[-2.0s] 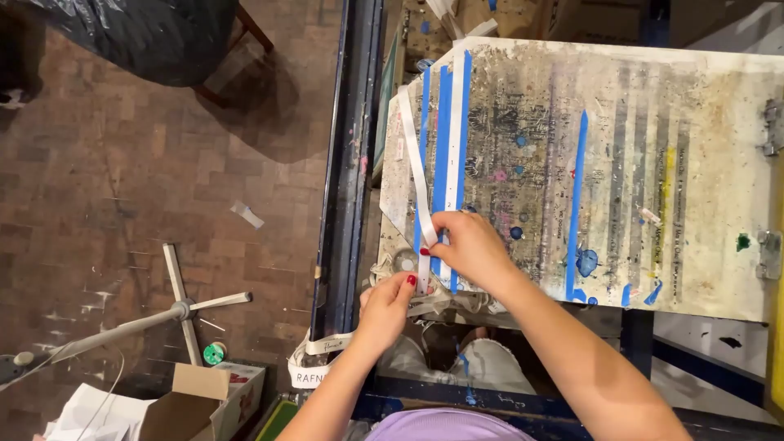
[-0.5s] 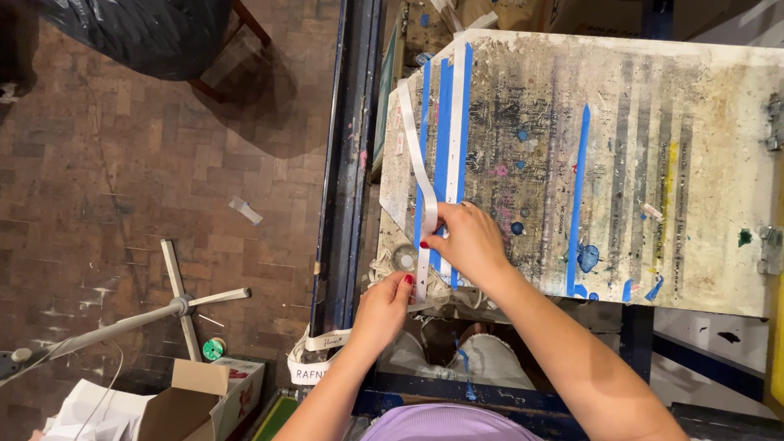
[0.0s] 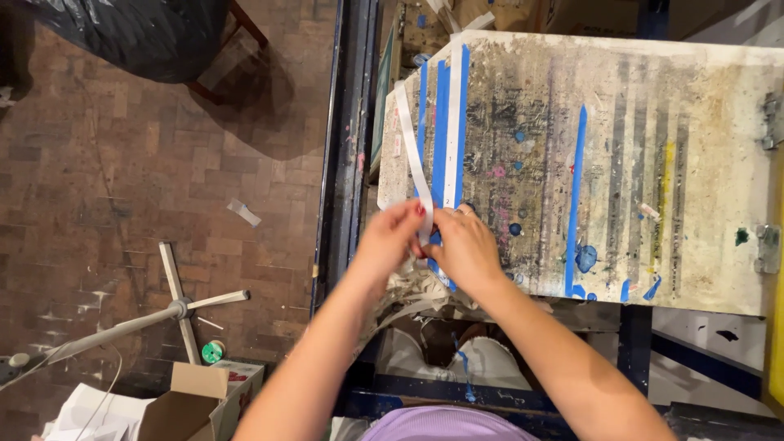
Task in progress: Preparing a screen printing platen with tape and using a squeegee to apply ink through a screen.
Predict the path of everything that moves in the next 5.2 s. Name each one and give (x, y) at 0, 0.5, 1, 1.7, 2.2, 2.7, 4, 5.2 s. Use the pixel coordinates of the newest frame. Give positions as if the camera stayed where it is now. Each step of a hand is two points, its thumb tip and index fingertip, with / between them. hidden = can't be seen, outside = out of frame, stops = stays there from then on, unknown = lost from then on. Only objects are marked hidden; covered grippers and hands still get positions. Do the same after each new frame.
white label ribbon: (418, 175) (432, 157) (435, 159) (433, 162) (436, 158) (425, 167) stops
white label ribbon: (452, 147) (452, 147) (452, 147) (452, 147) (452, 147) (452, 147) (452, 133) (457, 177)
left hand: (424, 208)/(428, 202) (436, 67)/(446, 6) (444, 74)/(425, 13) (445, 75)/(418, 20) (437, 92)/(436, 72) (438, 156)/(430, 118) (450, 19)/(451, 28) (442, 345)/(448, 308)
right hand: (426, 256)/(433, 235) (426, 251)/(453, 182) (427, 258)/(441, 192) (426, 258)/(437, 198) (427, 257)/(430, 196) (442, 328)/(442, 304) (453, 111)/(453, 112) (454, 219)/(453, 213)

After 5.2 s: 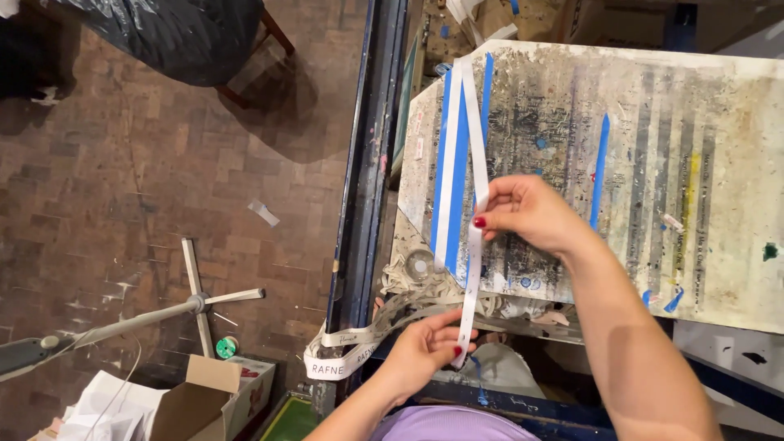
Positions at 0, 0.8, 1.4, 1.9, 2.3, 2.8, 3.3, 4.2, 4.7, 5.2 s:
white label ribbon: (480, 184) (467, 206) (470, 206) (470, 207) (469, 208) (469, 207) (469, 208) (470, 178) (477, 180) (478, 175)
left hand: (459, 350)/(466, 313) (423, 373)/(443, 351) (440, 369)/(456, 336) (440, 370)/(455, 339) (438, 372)/(457, 347) (433, 372)/(453, 353) (435, 376)/(457, 354) (475, 204)/(484, 195) (488, 71)/(487, 3) (491, 72)/outside
right hand: (477, 224)/(476, 218) (465, 257)/(472, 259) (466, 249)/(470, 248) (463, 252)/(470, 249) (466, 251)/(470, 248) (468, 250)/(472, 247) (469, 247)/(471, 246) (467, 261)/(474, 246) (464, 262)/(483, 210) (467, 266)/(477, 212)

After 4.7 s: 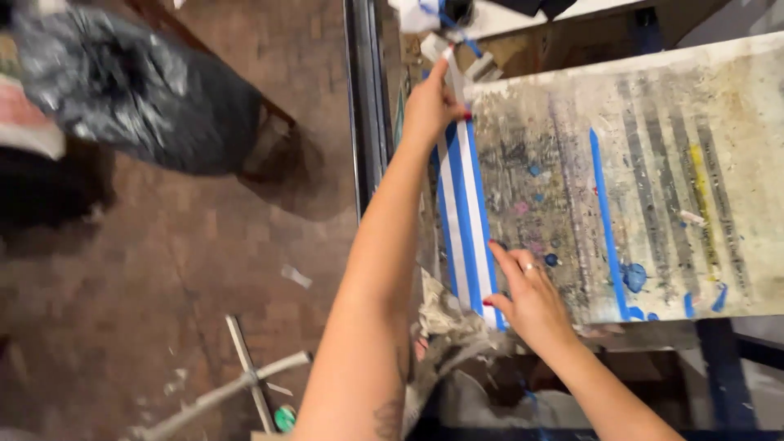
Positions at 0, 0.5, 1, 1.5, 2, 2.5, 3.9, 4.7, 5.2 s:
white label ribbon: (475, 220) (474, 217) (474, 217) (473, 215) (474, 217) (476, 222) (440, 285) hidden hidden
yellow-green printing screen frame: hidden outside outside outside hidden hidden hidden (567, 254) (567, 254)
left hand: (465, 114)/(448, 58) (467, 116)/(439, 54) (466, 115)/(436, 60) (466, 116)/(442, 71) (475, 130)/(460, 122) (479, 189)/(462, 105) (249, 438)/(245, 409) (321, 432)/(328, 419) (379, 278)/(394, 256)
right hand: (486, 298)/(492, 244) (490, 301)/(487, 247) (491, 300)/(484, 250) (492, 301)/(481, 250) (491, 301)/(476, 251) (500, 324)/(481, 292) unknown

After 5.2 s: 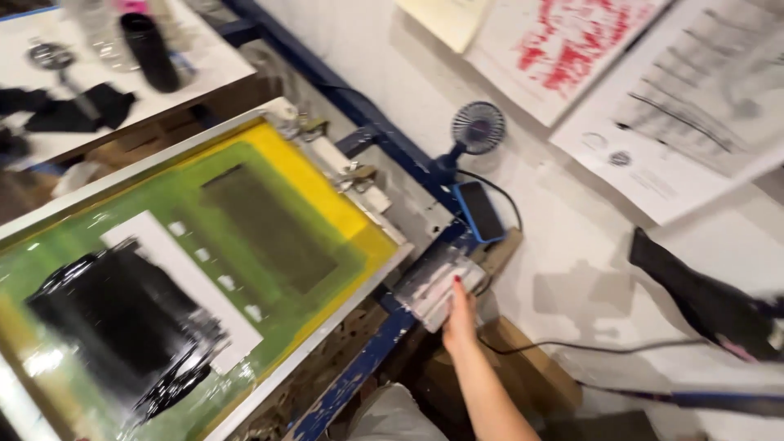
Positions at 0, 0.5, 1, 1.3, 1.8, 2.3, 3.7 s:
metal-handled squeegee: (439, 288) (401, 226) outside (53, 239) (66, 268) (136, 347) (31, 277)
right hand: (455, 272)/(461, 279) (409, 226)/(415, 218) (73, 241)/(63, 225) (85, 253)/(83, 228) (111, 282)/(107, 252) (182, 354)/(175, 327) (88, 273)/(88, 247)

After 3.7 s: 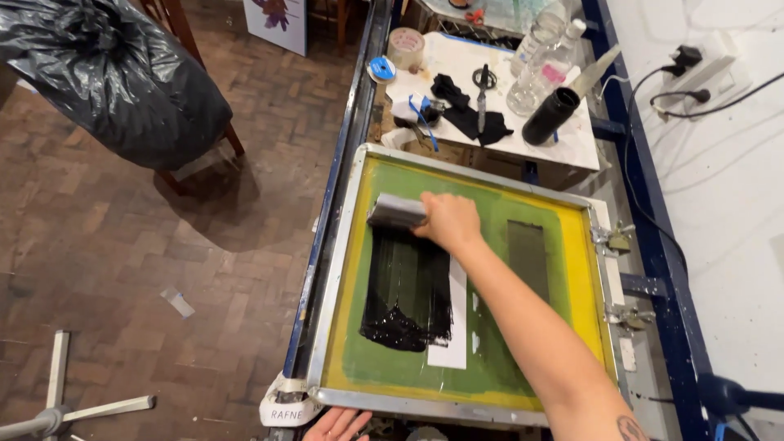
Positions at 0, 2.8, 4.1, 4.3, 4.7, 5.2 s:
yellow-green printing screen frame: (463, 288) hidden (597, 280) stops

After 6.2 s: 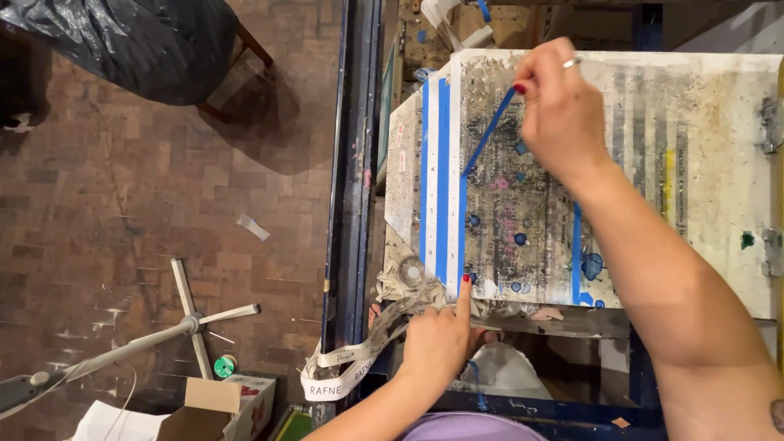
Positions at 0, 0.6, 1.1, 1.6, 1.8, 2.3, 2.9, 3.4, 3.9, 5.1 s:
blue tape strip: (464, 179) (724, 186) (641, 317) (473, 200) (471, 201) (466, 195) stops
left hand: (478, 333)/(466, 279) (462, 338)/(467, 288) (516, 368)/(514, 370) (470, 335)/(478, 330) (471, 328)/(478, 330) (467, 312)/(471, 318) (469, 310)/(470, 321) stops
right hand: (529, 78)/(526, 83) (748, 186)/(720, 174) (724, 263)/(733, 252) (477, 72)/(472, 69) (471, 86)/(466, 80) (469, 82)/(473, 61) (468, 82)/(476, 60) (468, 85)/(481, 48) (472, 87)/(494, 56) (460, 182)/(485, 133)

